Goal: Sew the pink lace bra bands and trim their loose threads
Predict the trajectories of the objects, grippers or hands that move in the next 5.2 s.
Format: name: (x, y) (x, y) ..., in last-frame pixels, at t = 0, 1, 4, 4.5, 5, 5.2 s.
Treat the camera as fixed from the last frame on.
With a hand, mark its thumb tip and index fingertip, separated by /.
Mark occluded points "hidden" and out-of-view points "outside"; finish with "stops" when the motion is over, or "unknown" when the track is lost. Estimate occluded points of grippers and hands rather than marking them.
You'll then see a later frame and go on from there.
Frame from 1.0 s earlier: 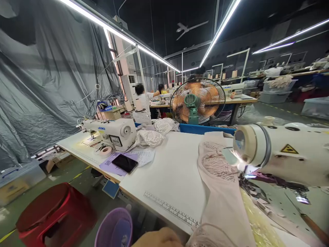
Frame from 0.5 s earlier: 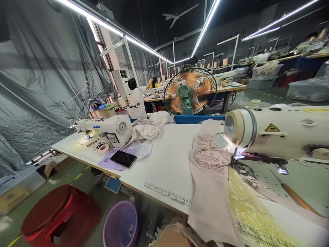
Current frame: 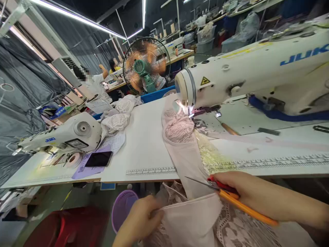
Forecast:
scissors with orange and red handles: (226, 193) (209, 191) hidden hidden (233, 232) (234, 231)
pink lace bra: (198, 221) (214, 227) (232, 241) outside outside outside
left hand: (160, 212)/(160, 218) (209, 199)/(195, 201) (196, 224)/(200, 220) (211, 240)/(207, 232) (205, 227)/(201, 229) (183, 217)/(188, 218)
right hand: (227, 193)/(231, 200) (209, 194)/(214, 192) unknown

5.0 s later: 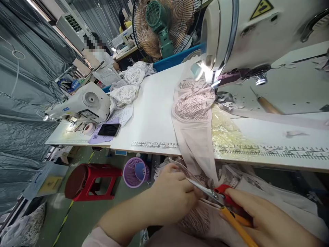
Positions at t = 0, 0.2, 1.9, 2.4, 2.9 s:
pink lace bra: (216, 226) (210, 221) (194, 204) (195, 202) (215, 207)
left hand: (199, 197)/(194, 197) (177, 186)/(183, 187) (185, 189)/(176, 169) (189, 182)/(184, 184) (218, 190)/(208, 189)

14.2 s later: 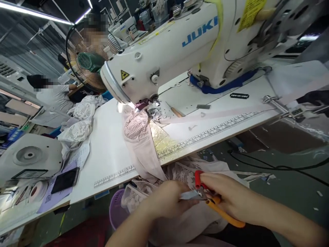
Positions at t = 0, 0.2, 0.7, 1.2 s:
scissors with orange and red handles: (208, 196) (212, 186) (214, 181) (211, 183)
pink lace bra: (193, 221) (198, 211) (197, 208) (194, 207)
left hand: (196, 203)/(190, 209) (195, 194)/(182, 204) (193, 195)/(178, 202) (192, 184)/(185, 196)
right hand: (208, 195)/(215, 197) (199, 187)/(210, 189) (201, 168)/(208, 185) (195, 182)/(204, 186)

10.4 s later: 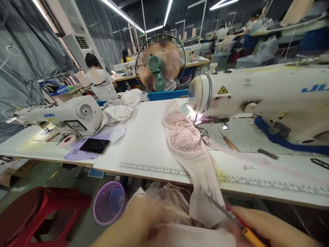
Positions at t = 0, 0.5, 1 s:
pink lace bra: hidden (197, 228) (206, 230)

